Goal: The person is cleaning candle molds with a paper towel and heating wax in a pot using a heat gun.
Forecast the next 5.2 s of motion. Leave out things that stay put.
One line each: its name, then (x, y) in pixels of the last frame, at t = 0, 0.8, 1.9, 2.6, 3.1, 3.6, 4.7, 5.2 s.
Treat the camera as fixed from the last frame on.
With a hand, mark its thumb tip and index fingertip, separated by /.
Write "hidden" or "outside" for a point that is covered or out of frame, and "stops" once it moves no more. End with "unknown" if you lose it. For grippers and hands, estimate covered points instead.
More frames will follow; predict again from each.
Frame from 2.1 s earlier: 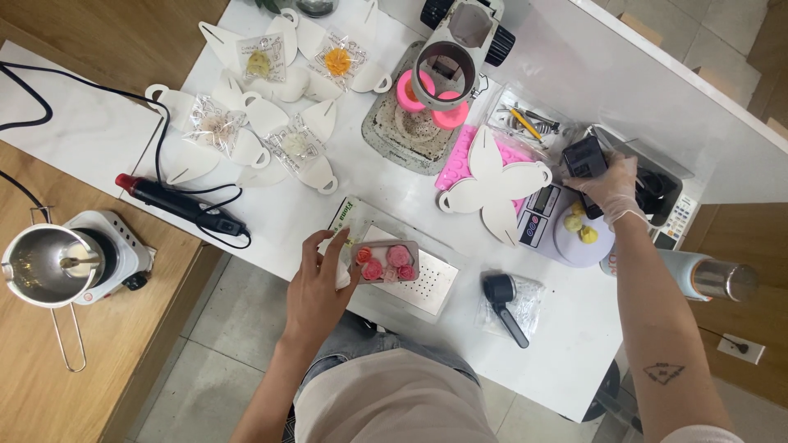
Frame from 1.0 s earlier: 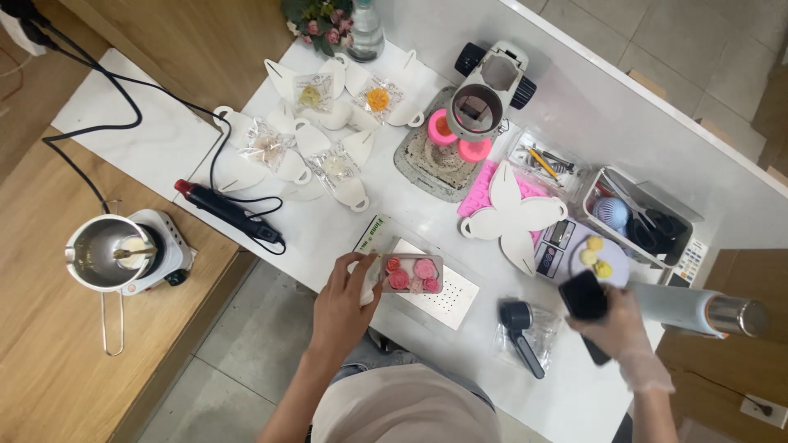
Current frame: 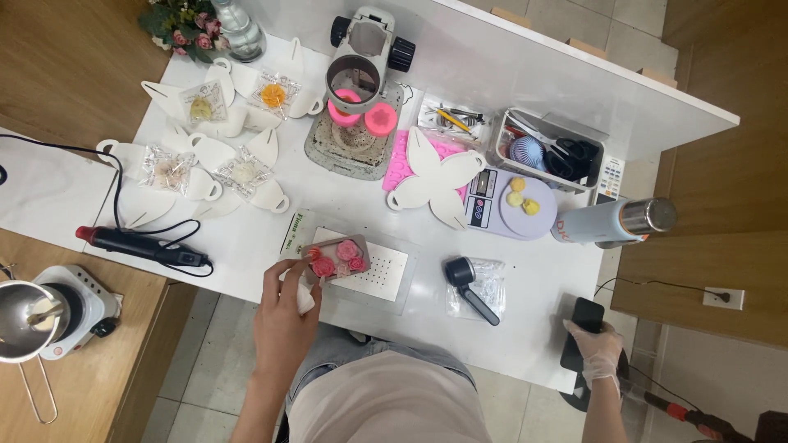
black smartphone: (582, 332) (549, 137) (563, 146) (562, 153) stops
yellow wax flower: (531, 207) (531, 207) (531, 207) (531, 207) (531, 207) (531, 207) (350, 237) (352, 240)
white paper towel: (303, 293) (301, 293) (297, 276) (224, 361) (245, 384) (271, 414) (295, 276) (307, 262)
left hand: (319, 287)/(308, 260) (315, 284)/(302, 257) (308, 278)/(297, 250) (283, 308)/(276, 283) unknown
right hand: (563, 326)/(593, 328) (541, 163)/(556, 121) (565, 168)/(577, 132) (417, 272)/(418, 244) (434, 267)/(443, 243) (528, 222)/(544, 195) (360, 254)/(346, 227) (353, 259)/(349, 232)

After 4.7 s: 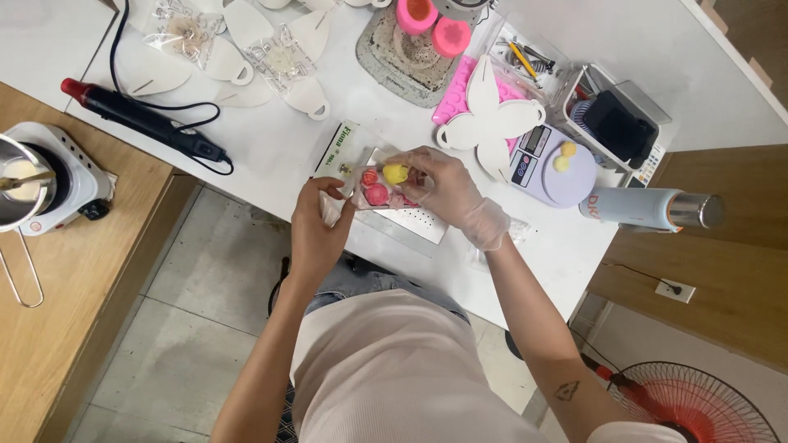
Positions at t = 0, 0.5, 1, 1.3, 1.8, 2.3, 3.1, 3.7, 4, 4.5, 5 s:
white paper towel: (330, 207) (343, 193) (343, 194) (344, 193) (344, 194) (343, 196) (232, 224) (23, 303) (41, 276) (59, 274) (79, 268)
steel melting pot with wire handle: (15, 182) (15, 182) (15, 182) (15, 182) (15, 182) (15, 182) (15, 182) (15, 182) (15, 182) outside outside
small gold spoon: (25, 181) (25, 181) (25, 181) (25, 181) (25, 181) (25, 181) (25, 181) (25, 181) outside outside outside
left hand: (350, 202)/(338, 185) (367, 187)/(362, 166) (368, 183)/(365, 168) (369, 184)/(366, 169) (372, 193)/(366, 168) (371, 190)/(363, 170) (253, 208)/(215, 192) (12, 303)/(7, 294) (9, 274)/(21, 258) (25, 270)/(67, 256) (77, 260)/(101, 270)
right hand: (403, 193)/(393, 160) (393, 196)/(392, 166) (396, 194)/(394, 166) (396, 191)/(386, 162) (399, 190)/(386, 165) (396, 185)/(388, 165) (381, 159)/(372, 126) (143, 213)/(128, 190) (54, 181)/(75, 166) (10, 157)/(18, 154) outside

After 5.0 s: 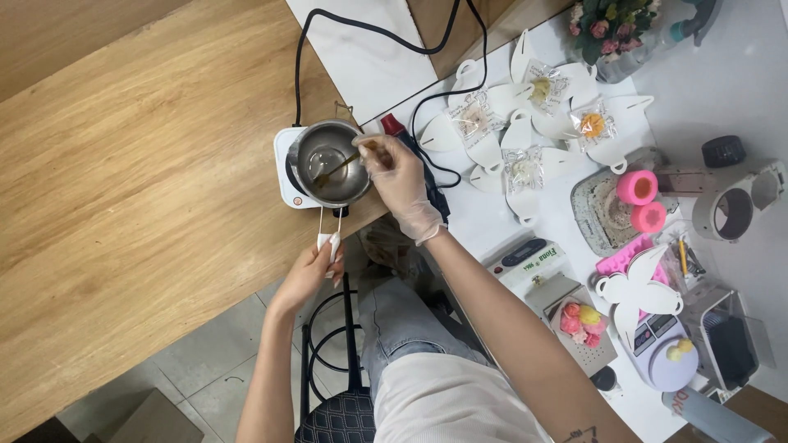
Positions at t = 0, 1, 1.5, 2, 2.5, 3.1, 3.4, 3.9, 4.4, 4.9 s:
white paper towel: (329, 249) (526, 369) (501, 382) (351, 275) (330, 254) (337, 255) (341, 253) (340, 247) (342, 243) (343, 251)
steel melting pot with wire handle: (332, 164) (583, 285) (529, 290) (351, 188) (336, 174) (333, 178) (333, 178) (332, 174) (334, 170) (339, 176)
small gold spoon: (340, 166) (675, 326) (562, 292) (354, 178) stops
left hand: (333, 242)/(341, 259) (533, 364)/(524, 388) (510, 377)/(510, 398) (353, 267)/(362, 286) (334, 246)/(339, 265) (340, 247)/(348, 264) (345, 244)/(355, 260) (344, 238)/(352, 257) (344, 233)/(355, 249) (347, 244)/(356, 260)
right hand: (364, 150)/(360, 140) (701, 336)/(676, 322) (608, 302)/(595, 289) (482, 237)/(477, 232) (431, 249)/(421, 229) (448, 213)/(475, 179) (443, 208)/(473, 180) (443, 209)/(463, 176) (442, 204)/(462, 170) (435, 196)/(465, 165)

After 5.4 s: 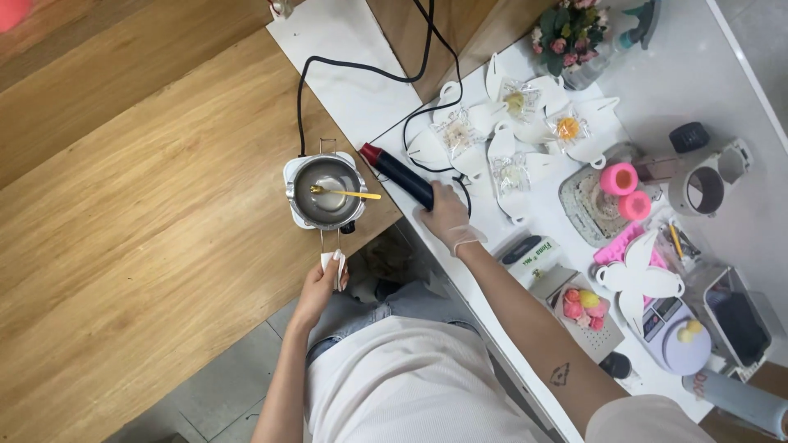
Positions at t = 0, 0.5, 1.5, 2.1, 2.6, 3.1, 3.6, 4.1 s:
white paper towel: (334, 266) (327, 263) (360, 132) (358, 116) (440, 201) (405, 215) (263, 272) (316, 268)
black heat gun with red nozzle: (401, 176) (420, 164) (404, 137) (428, 154) (446, 148) (458, 194) (407, 130) (355, 147)
left hand: (337, 258)/(344, 275) (321, 254)/(342, 262) (361, 130)/(367, 111) (338, 106)/(352, 83) (440, 204)/(438, 190) (409, 196)/(429, 212) (227, 258)/(272, 242) (284, 255)/(324, 250)
right hand: (418, 211)/(431, 183) (455, 194)/(460, 165) (436, 110)/(407, 111) (413, 100)/(435, 89) (481, 86)/(485, 81) (524, 95)/(472, 90) (455, 76)/(440, 56) (374, 107)/(369, 87)

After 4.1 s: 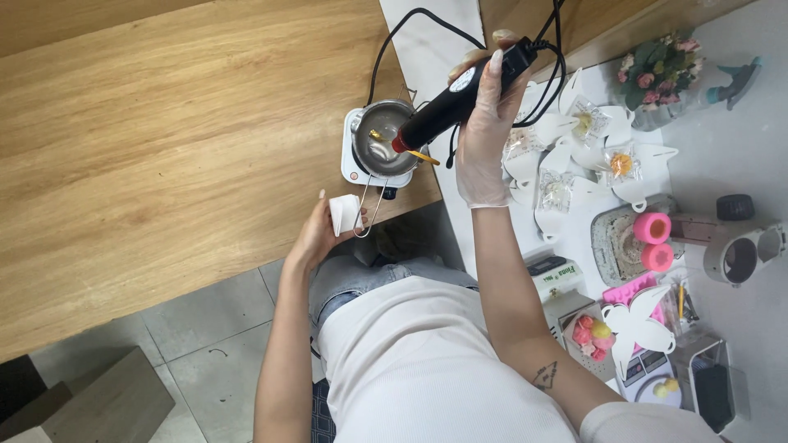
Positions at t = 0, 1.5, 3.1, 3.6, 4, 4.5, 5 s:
white paper towel: (345, 214) (370, 214) hidden hidden hidden (265, 165) (306, 193)
black heat gun with red nozzle: (461, 98) (445, 102) (437, 117) (431, 114) (435, 109) (465, 88) (453, 83)
left hand: (320, 191)/(356, 200) (372, 205)/(381, 223) (175, 244)/(201, 246) unknown
right hand: (498, 63)/(495, 41) (459, 69)/(463, 66) (466, 100)/(471, 101) (461, 96)/(468, 97) (465, 91)/(473, 91) (473, 71)/(487, 64) (448, 67)/(468, 57)

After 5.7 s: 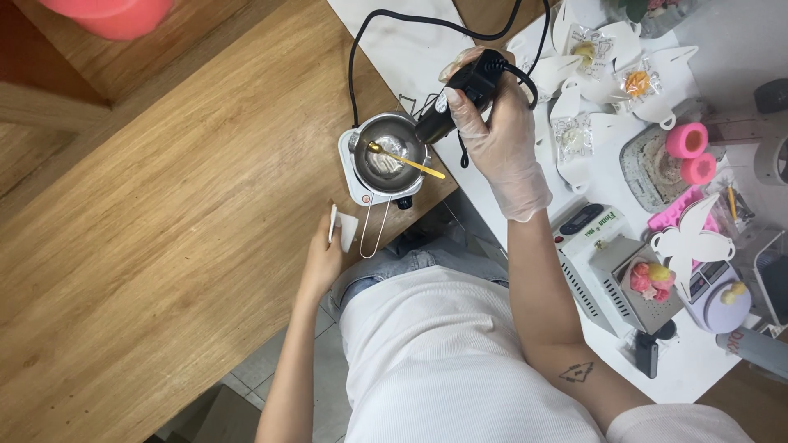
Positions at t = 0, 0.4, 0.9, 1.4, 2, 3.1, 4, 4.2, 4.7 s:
white paper towel: (343, 229) (363, 228) (444, 201) (407, 216) (331, 220) (351, 205) (380, 214) (381, 215) (374, 219)
small gold spoon: (408, 161) (408, 161) (397, 159) (387, 165) stops
black heat gun with red nozzle: (456, 101) (477, 94) (519, 127) (500, 163) (502, 173) (493, 160) (490, 164) (488, 167) (493, 179)
left hand: (337, 224)/(333, 204) (357, 239)/(353, 197) (424, 207)/(433, 192) (385, 228)/(398, 205) (324, 223)/(310, 221) (349, 198)/(327, 193) (354, 200)/(368, 210) (369, 211)/(371, 204) (377, 217)/(392, 223)
right hand: (446, 93)/(461, 68) (477, 76)/(489, 62) (588, 101)/(571, 101) (569, 147)/(544, 159) (570, 168)/(537, 174) (558, 149)/(528, 161) (558, 163)/(525, 172) (557, 171)/(523, 177) (563, 186)/(527, 187)

